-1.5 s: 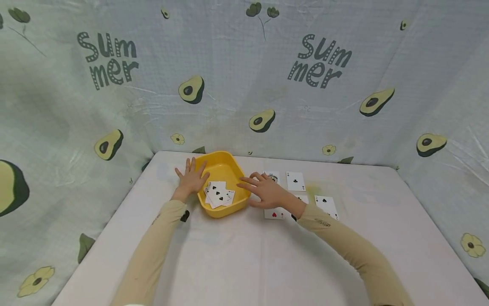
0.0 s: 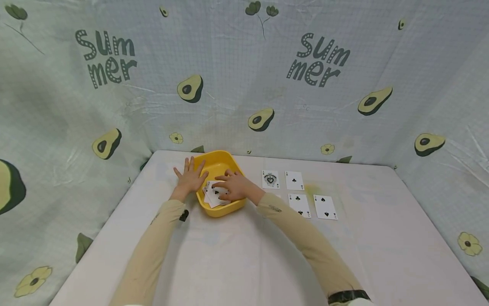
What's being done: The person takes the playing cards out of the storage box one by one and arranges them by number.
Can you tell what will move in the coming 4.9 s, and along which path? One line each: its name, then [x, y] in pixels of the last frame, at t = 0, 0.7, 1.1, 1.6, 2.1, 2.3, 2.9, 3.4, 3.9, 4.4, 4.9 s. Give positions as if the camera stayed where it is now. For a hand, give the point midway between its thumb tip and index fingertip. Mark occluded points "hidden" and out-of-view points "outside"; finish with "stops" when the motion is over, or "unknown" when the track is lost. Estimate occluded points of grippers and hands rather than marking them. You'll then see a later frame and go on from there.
three of spades playing card: [216, 194] [216, 193] [215, 193] [216, 194] [218, 190] [218, 189] [219, 187] [223, 185] [230, 186] [242, 190] [254, 195]
right hand: [212, 192] [214, 198] [212, 198] [214, 199] [217, 194] [216, 192] [217, 189] [221, 186] [228, 186] [240, 190] [252, 195]

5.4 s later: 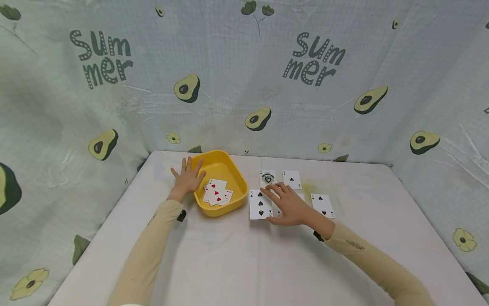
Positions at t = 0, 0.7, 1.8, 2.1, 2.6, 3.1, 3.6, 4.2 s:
three of spades playing card: [261, 204] [272, 224] [272, 236] stops
right hand: [259, 203] [270, 224] [270, 236] [270, 236] [266, 223] [249, 203] [234, 194] [224, 185]

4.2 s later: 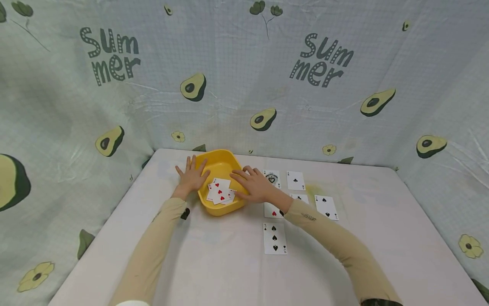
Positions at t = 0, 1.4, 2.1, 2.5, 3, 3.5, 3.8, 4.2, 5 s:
three of hearts playing card: [219, 191] [218, 192] [218, 192] [218, 193] [219, 192] [220, 191] [221, 189] [224, 185] [234, 181]
right hand: [229, 184] [213, 192] [215, 195] [215, 196] [216, 194] [219, 191] [219, 188] [222, 184] [233, 180]

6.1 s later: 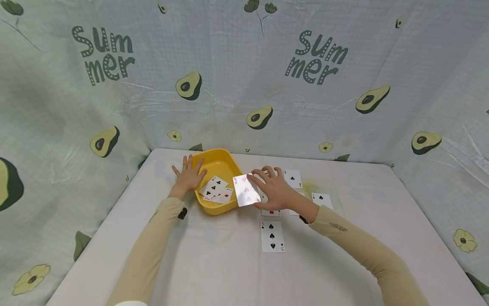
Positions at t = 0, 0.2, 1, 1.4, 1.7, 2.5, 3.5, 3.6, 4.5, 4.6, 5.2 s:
three of hearts playing card: [247, 190] [251, 194] [273, 205] [286, 212] [291, 218] [299, 231] [302, 235] stops
right hand: [246, 190] [251, 194] [273, 207] [285, 213] [290, 219] [299, 232] [302, 236] [302, 235] [281, 209] [276, 206] [251, 194]

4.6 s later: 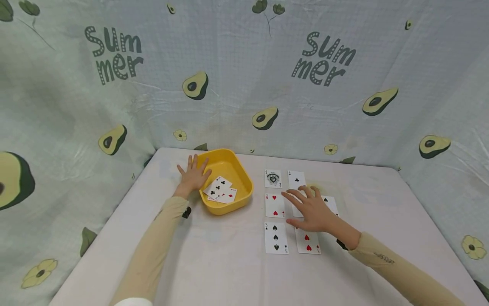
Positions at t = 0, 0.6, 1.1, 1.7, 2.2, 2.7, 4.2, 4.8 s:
right hand: [280, 207] [255, 195] [239, 189] [222, 184] [217, 186] [214, 189] [214, 191] [218, 183]

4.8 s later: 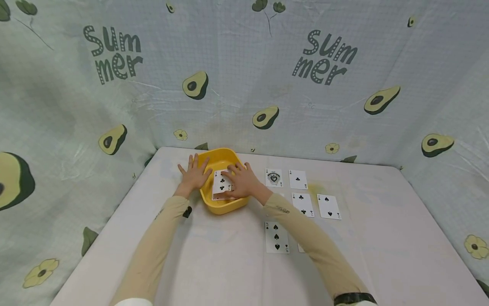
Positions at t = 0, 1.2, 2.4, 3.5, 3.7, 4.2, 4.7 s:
three of clubs playing card: [222, 181] [248, 190] [290, 212] [326, 233] [331, 234] [338, 238] [338, 239]
right hand: [219, 183] [246, 190] [288, 213] [324, 234] [329, 236] [337, 240] [336, 241]

